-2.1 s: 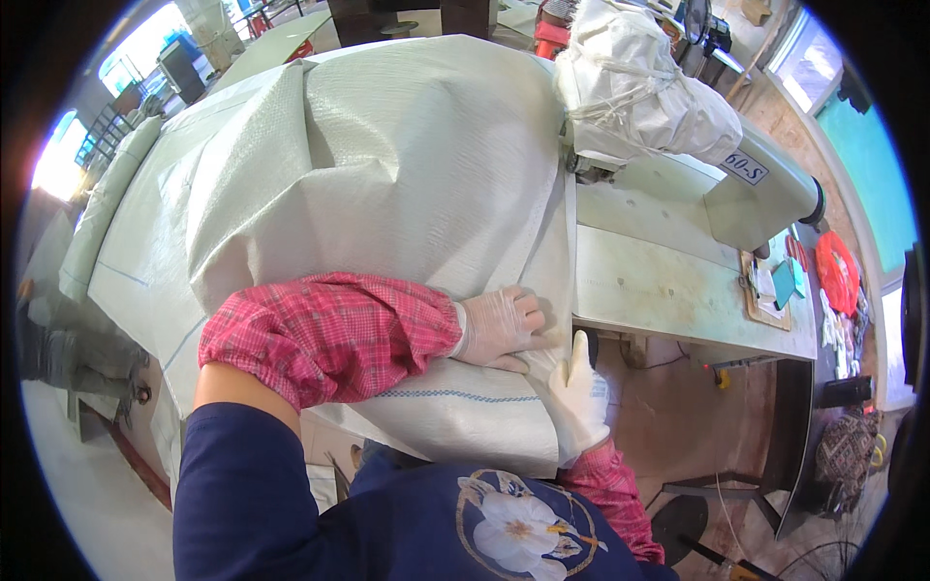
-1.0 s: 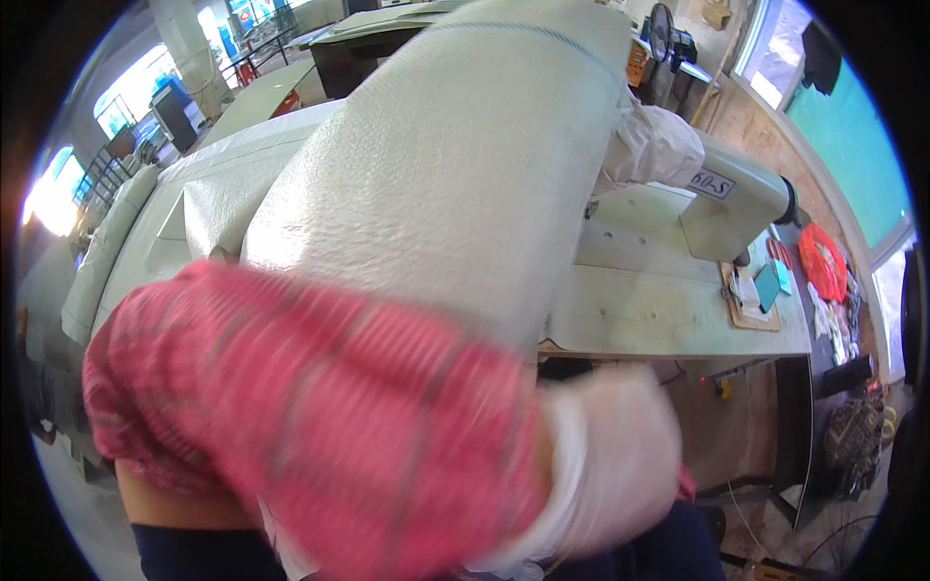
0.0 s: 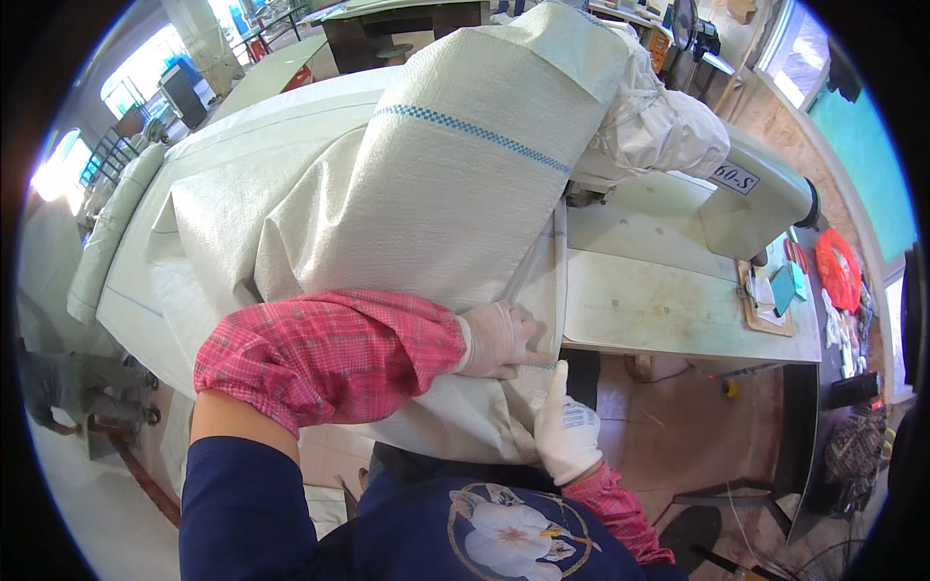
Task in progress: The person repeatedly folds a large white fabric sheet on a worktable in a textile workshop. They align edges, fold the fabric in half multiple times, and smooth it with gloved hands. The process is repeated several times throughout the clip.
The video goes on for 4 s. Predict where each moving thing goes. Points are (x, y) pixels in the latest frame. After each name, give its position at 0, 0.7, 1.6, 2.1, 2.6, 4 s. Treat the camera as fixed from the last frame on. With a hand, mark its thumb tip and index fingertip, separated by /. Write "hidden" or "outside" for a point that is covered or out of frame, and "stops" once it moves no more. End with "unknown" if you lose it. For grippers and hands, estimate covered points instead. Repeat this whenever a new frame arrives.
white woven sack with blue stripes: (429, 225) (406, 122) (438, 186) (431, 191) (443, 175) (150, 449)
white woven sack with blue stripes: (138, 276) (138, 276) (138, 276) (138, 276) (138, 276) (233, 206)
left hand: (508, 373)/(538, 357) (440, 173)/(441, 173) (498, 278)/(520, 248) (529, 278)/(531, 263) (512, 329)/(537, 306) (320, 275)/(301, 271)
right hand: (544, 409)/(570, 364) (559, 232)/(562, 222) (523, 388)/(528, 349) (565, 331)/(560, 288) (564, 331)/(553, 302) (598, 295)/(598, 271)

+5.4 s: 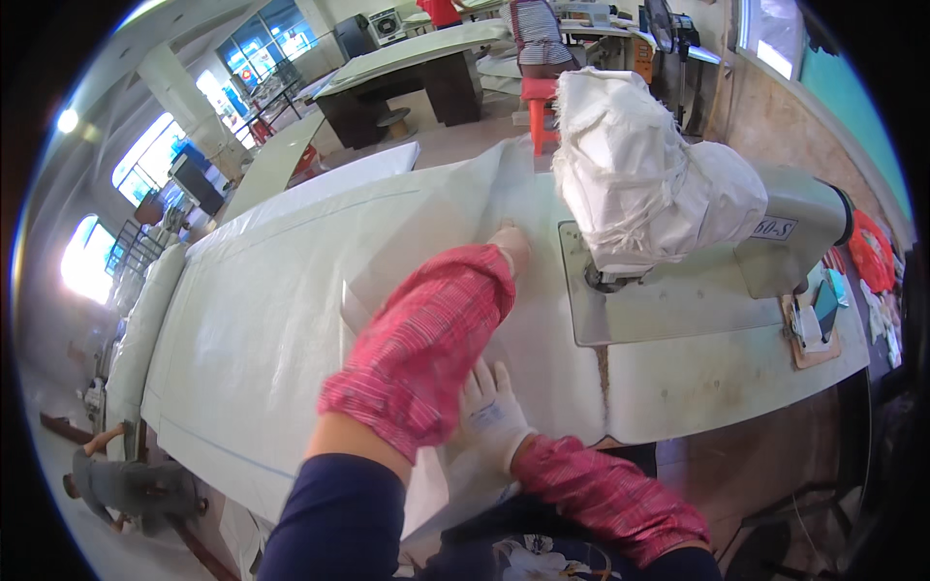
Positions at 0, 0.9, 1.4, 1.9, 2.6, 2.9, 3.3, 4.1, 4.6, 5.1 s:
white woven sack with blue stripes: (334, 312) (342, 308) (351, 302) (419, 333) (406, 335) (353, 393) hidden (430, 570) (411, 494) (422, 482)
left hand: (524, 281)/(525, 271) (534, 222)/(524, 206) (530, 232)/(522, 230) (576, 281)/(574, 277) (466, 302)/(456, 290) (407, 321)/(421, 314) outside (551, 469)/(586, 423) (566, 476)/(585, 433) (560, 489)/(588, 464)
right hand: (461, 421)/(465, 375) (520, 284)/(541, 283) (529, 445)/(541, 396) (575, 519)/(593, 469) (596, 319)/(599, 296) (562, 321)/(539, 296) (455, 579)/(452, 562) outside (660, 519)/(648, 498) (599, 503)/(618, 465)

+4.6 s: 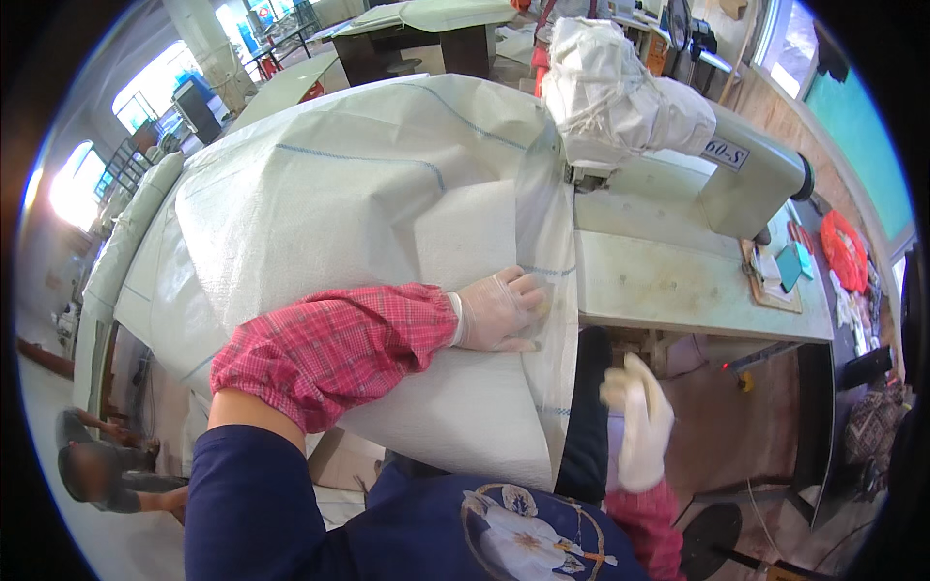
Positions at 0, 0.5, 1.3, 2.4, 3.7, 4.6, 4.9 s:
white woven sack with blue stripes: (385, 247) (396, 249) (401, 213) (401, 227) (403, 235) (419, 193) (410, 224)
left hand: (525, 347)/(547, 307) (518, 366)/(548, 345) (487, 385)/(464, 370) (513, 316)/(520, 285) (522, 355)/(553, 342) (637, 451)/(650, 406) (520, 333)/(551, 292)
right hand: (621, 384)/(607, 372) (556, 389)/(577, 351) (553, 223)/(556, 207) (558, 349)/(569, 338) (564, 394)/(581, 349) (506, 336)/(509, 324) (536, 436)/(530, 442)

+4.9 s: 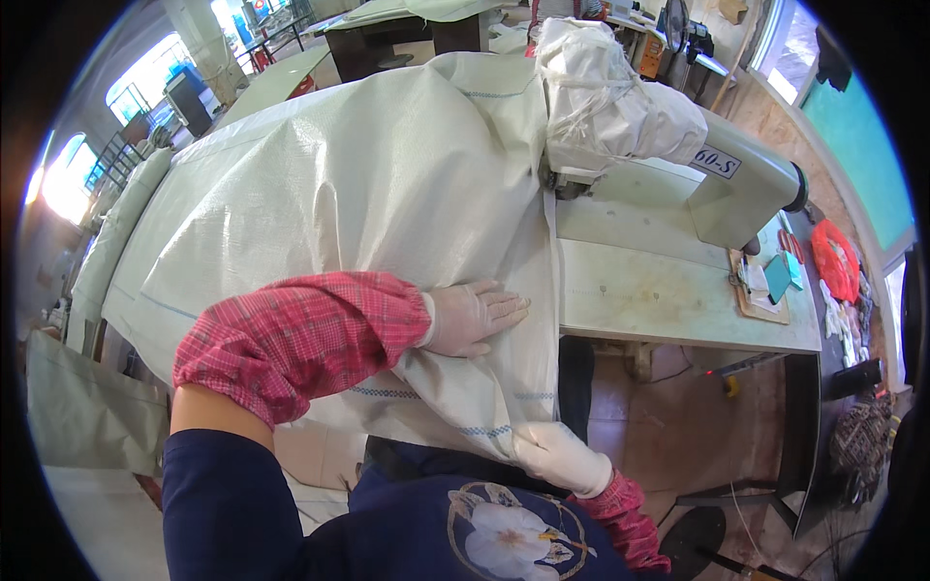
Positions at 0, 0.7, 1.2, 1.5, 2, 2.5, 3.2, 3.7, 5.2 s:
white woven sack with blue stripes: (385, 232) (386, 237) (389, 234) (403, 205) (349, 132) (407, 182) (412, 191) (387, 218) (392, 183)
left hand: (496, 343)/(528, 303) (520, 364)/(542, 336) (514, 365)/(542, 362) (427, 207)/(431, 196) (365, 159)/(368, 153) (457, 510)/(419, 484) (441, 320)/(473, 285) (509, 337)/(523, 304) (437, 404)/(428, 394)
right hand: (509, 448)/(504, 453) (557, 385)/(570, 356) (550, 407)/(565, 360) (540, 346)/(555, 300) (559, 221)/(569, 196) (506, 372)/(515, 349) (488, 422)/(501, 410) (557, 360)/(564, 359) (521, 303)/(514, 283)

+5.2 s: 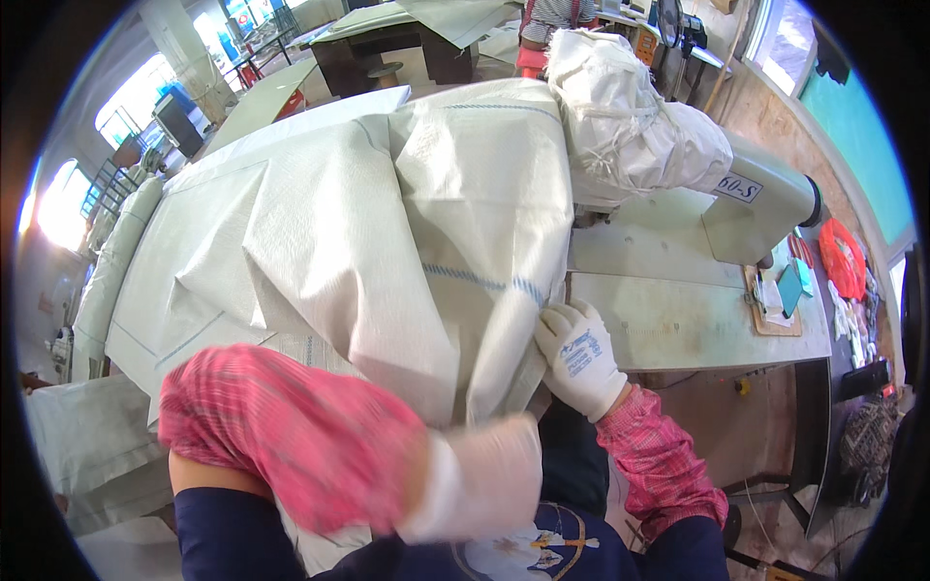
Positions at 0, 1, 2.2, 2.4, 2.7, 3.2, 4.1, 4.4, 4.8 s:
white woven sack with blue stripes: (407, 247) (404, 245) (284, 212) (186, 319) (147, 463) (147, 463) hidden hidden hidden
white woven sack with blue stripes: (160, 261) (160, 261) (160, 261) (160, 261) (160, 261) (219, 269) (355, 197) (338, 191) (346, 186)
left hand: (471, 469)/(461, 460) (533, 296)/(546, 276) (280, 246)/(275, 242) (167, 398)/(166, 399) (291, 345)/(274, 333) (302, 271)/(308, 268) (337, 203)/(334, 184) (530, 199)/(522, 174) (526, 182)/(517, 161)
right hand: (544, 346)/(536, 327) (564, 392)/(555, 355) (579, 282)/(580, 260) (597, 311)/(597, 287) (585, 307)/(584, 281) (598, 313)/(594, 290) (506, 314)/(519, 273) (464, 350)/(462, 300) (514, 313)/(523, 282)

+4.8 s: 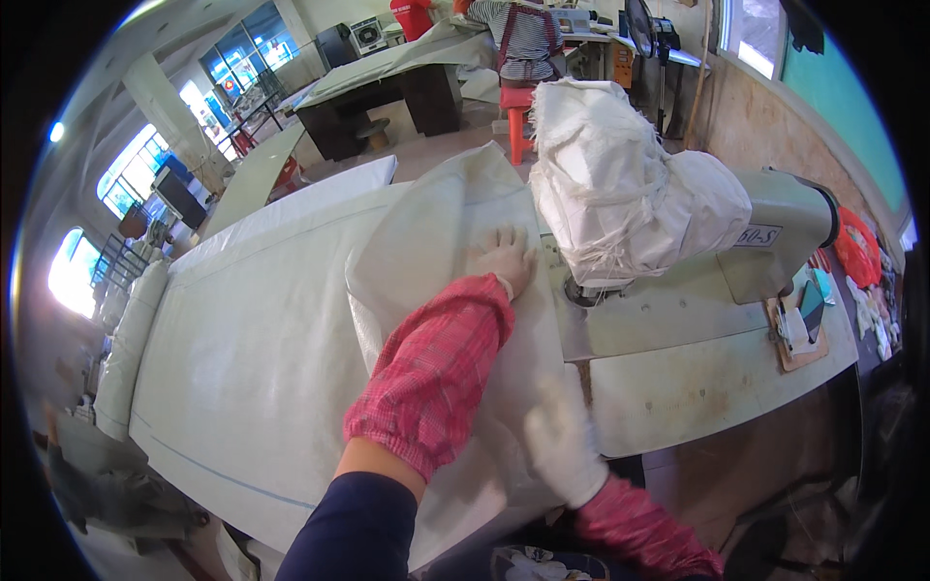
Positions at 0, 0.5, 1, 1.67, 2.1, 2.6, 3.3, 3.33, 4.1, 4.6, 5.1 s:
white woven sack with blue stripes: (334, 334) (335, 339) (336, 342) (355, 366) (341, 399) outside (430, 577) outside (398, 525) (399, 476) (364, 324)
left hand: (531, 253)/(518, 228) (538, 246)/(523, 235) (532, 254)/(527, 254) (560, 272)/(552, 261) (396, 341)/(397, 321) outside (544, 547)/(586, 514) (546, 529)/(587, 495) (542, 490)/(574, 471) (536, 483)/(569, 470) (424, 345)/(449, 307)
right hand: (533, 417)/(539, 383) (531, 314)/(553, 310) (546, 452)/(555, 398) (581, 393)/(589, 354) (545, 342)/(543, 332) outside outside outside (581, 498)/(592, 467) (585, 499)/(596, 458) (575, 328)/(575, 329)

